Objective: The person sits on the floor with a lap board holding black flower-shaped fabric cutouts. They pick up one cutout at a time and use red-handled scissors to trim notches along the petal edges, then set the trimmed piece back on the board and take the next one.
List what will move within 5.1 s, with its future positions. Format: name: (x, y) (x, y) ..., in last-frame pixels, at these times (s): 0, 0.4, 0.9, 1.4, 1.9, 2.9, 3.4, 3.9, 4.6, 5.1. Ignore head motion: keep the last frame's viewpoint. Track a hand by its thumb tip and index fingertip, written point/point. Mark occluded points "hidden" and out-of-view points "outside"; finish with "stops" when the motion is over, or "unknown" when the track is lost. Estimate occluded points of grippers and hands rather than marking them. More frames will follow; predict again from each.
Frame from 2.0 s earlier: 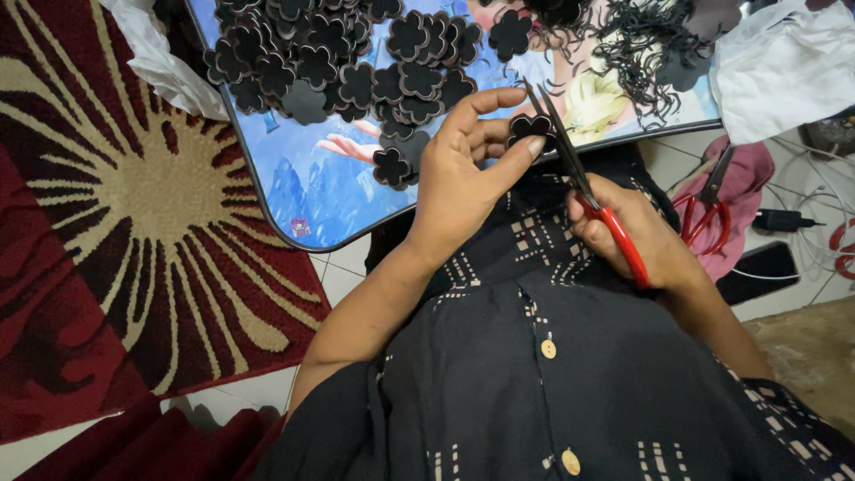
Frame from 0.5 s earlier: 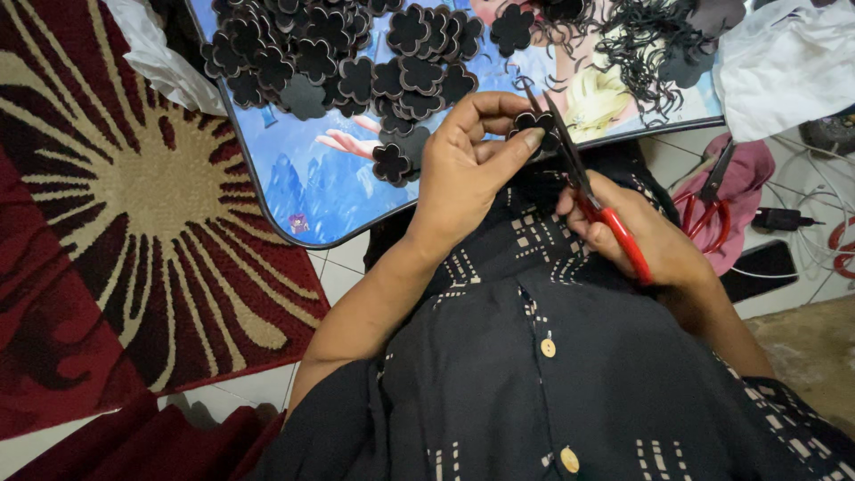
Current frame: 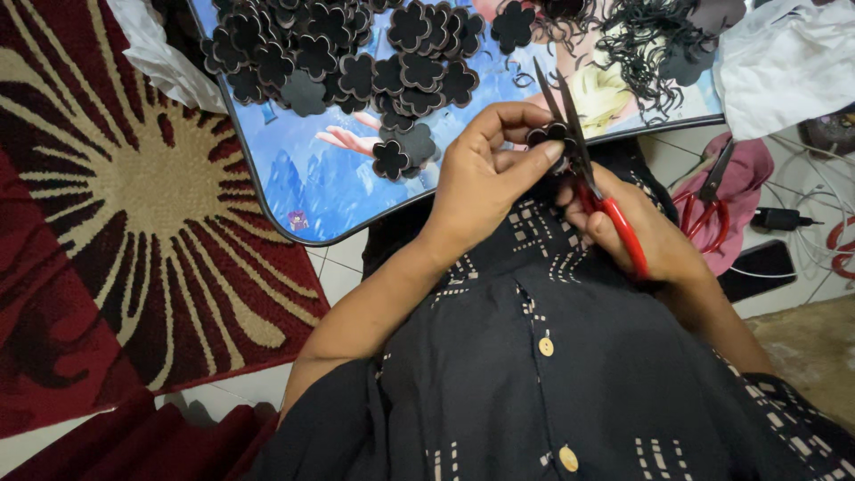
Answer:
black flower-shaped cutout: (550, 143) (548, 139) (542, 136) (547, 143) (546, 145) (535, 139) (533, 139) (527, 134) (524, 124) (544, 145)
left hand: (551, 151)/(544, 117) (547, 145)/(546, 114) (543, 142)/(539, 109) (550, 142)/(543, 121) (549, 145)/(542, 125) (547, 150)/(527, 98) (547, 149)/(528, 95) (538, 146)/(517, 85) (528, 137)/(515, 90) (545, 150)/(541, 122)
right hand: (591, 223)/(567, 195) (594, 223)/(563, 187) (589, 215)/(566, 184) (587, 224)/(560, 185) (580, 218)/(566, 199) (588, 229)/(564, 197) (579, 222)/(575, 209) (578, 227)/(582, 213) (598, 224)/(573, 203) (585, 228)/(569, 200)

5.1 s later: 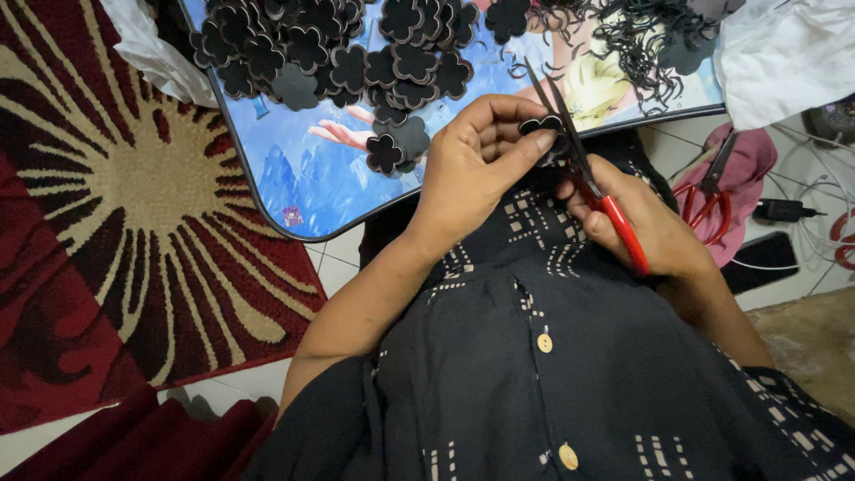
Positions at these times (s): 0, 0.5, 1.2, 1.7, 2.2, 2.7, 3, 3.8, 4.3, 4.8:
left hand: (544, 142)/(540, 113) (555, 142)/(551, 115) (545, 140)/(541, 111) (538, 131)/(534, 102) (552, 138)/(538, 97) (552, 141)/(534, 89) stops
right hand: (584, 221)/(568, 193) (583, 214)/(565, 178) (583, 215)/(582, 201) (583, 214)/(587, 208) (587, 220)/(570, 189) (587, 220)/(577, 194) (585, 218)/(582, 201) (586, 216)/(575, 192) (581, 217)/(575, 192) (578, 215)/(579, 202)

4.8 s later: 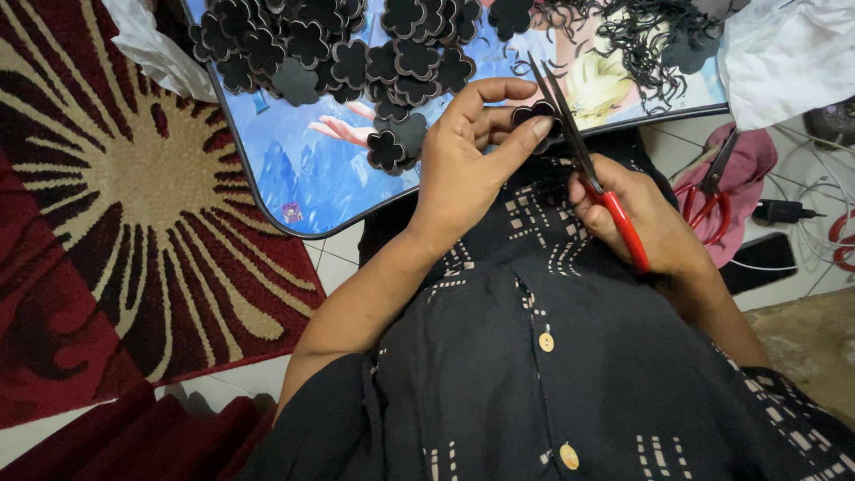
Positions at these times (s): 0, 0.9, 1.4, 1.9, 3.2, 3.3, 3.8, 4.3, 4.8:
red-handled scissors: (592, 179) (591, 180) (613, 149) (599, 147) (592, 147) (591, 144) (583, 151) stops
black flower-shaped cutout: (536, 123) (531, 116) (520, 83) (523, 77) hidden hidden hidden hidden hidden
small stack of black flower cutouts: hidden hidden hidden hidden hidden hidden (460, 12) (458, 4) (415, 67)
left hand: (542, 128)/(530, 90) (536, 122)/(524, 84) (510, 110)/(492, 40) (487, 85)/(496, 41) outside (481, 9)/outside (476, 14)/outside outside (425, 62)/(416, 39)
right hand: (579, 214)/(580, 202) (577, 213)/(583, 203) (614, 177)/(590, 183) (601, 170)/(581, 181) (587, 167)/(579, 177) (585, 165)/(576, 175) (576, 174)/(572, 183) (570, 177)/(565, 186) (578, 173)/(570, 183)

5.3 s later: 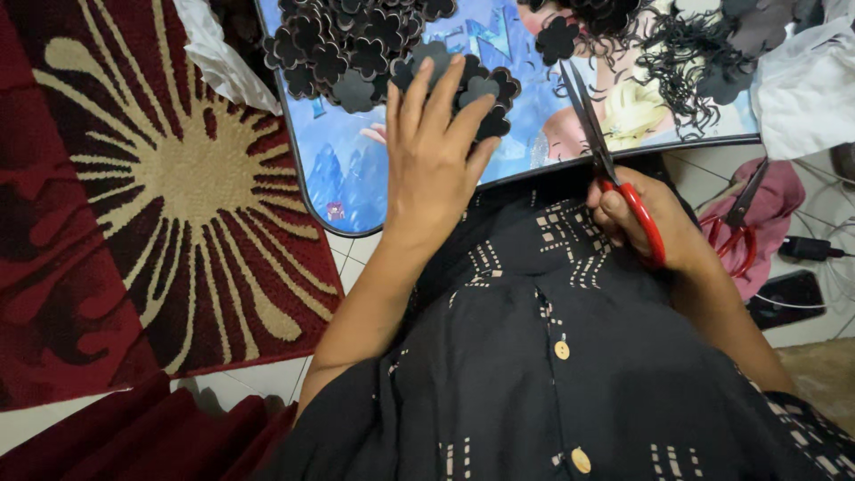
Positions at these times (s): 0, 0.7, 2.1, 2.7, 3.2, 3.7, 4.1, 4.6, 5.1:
red-handled scissors: (609, 176) (606, 188) (607, 196) stops
black flower-shaped cutout: hidden (534, 140) (559, 151) (562, 141) (575, 152) (576, 154) (575, 155) (576, 154) (565, 151)
left hand: (493, 142)/(485, 100) (536, 151)/(529, 116) (556, 151)/(550, 132) (555, 152)/(541, 134) (568, 157)/(550, 150) (570, 161)/(548, 154) (571, 162)/(547, 156) (571, 162)/(547, 156) (565, 161)/(547, 143)
right hand: (603, 195)/(594, 206) (596, 219)/(587, 208) (600, 234)/(576, 199) (597, 238)/(576, 204) (598, 234)/(578, 197) (604, 233)/(579, 200) (606, 234)/(579, 199) (606, 233)/(584, 202) (598, 232)/(588, 215)

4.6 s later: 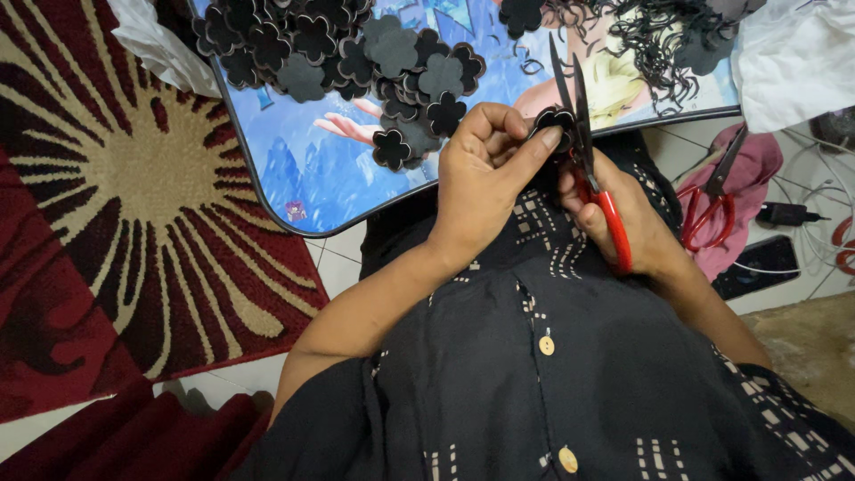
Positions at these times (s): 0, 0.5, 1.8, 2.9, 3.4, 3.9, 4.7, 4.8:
black flower-shaped cutout: (553, 131) (541, 128) (535, 129) (523, 121) (517, 117) (516, 115) (542, 136) (547, 140)
left hand: (548, 139)/(523, 134) (541, 138)/(522, 120) (543, 133)/(523, 102) (531, 133)/(509, 83) (519, 126)/(495, 78) (513, 126)/(492, 79) (541, 137)/(535, 112) (544, 143)/(539, 116)
right hand: (586, 214)/(564, 179) (578, 212)/(568, 192) (581, 217)/(561, 180) (572, 216)/(578, 204) (572, 221)/(581, 208) (568, 222)/(582, 211) (592, 226)/(555, 183) (596, 225)/(557, 184)

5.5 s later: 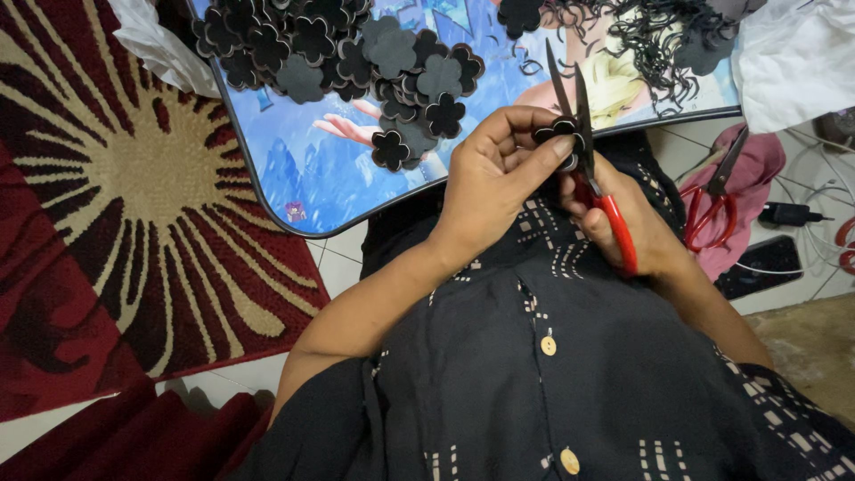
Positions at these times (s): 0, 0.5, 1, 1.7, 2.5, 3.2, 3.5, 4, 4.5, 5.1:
black flower-shaped cutout: (558, 143) (555, 144) (556, 152) (552, 153) (532, 140) (517, 131) (510, 129) (513, 126) (525, 129) (534, 136)
left hand: (558, 147)/(556, 123) (553, 137)/(554, 122) (555, 144)/(557, 132) (551, 145)/(551, 130) (535, 135)/(530, 117) (514, 128)/(505, 97) (511, 121)/(495, 86) (513, 126)/(484, 64) (525, 134)/(495, 66) (534, 141)/(512, 78)
right hand: (592, 220)/(556, 168) (587, 217)/(563, 181) (594, 228)/(557, 173) (591, 224)/(558, 166) (583, 222)/(575, 204) (575, 224)/(579, 214) (570, 229)/(582, 217) (569, 222)/(583, 215) (579, 232)/(571, 206) (578, 229)/(572, 201)

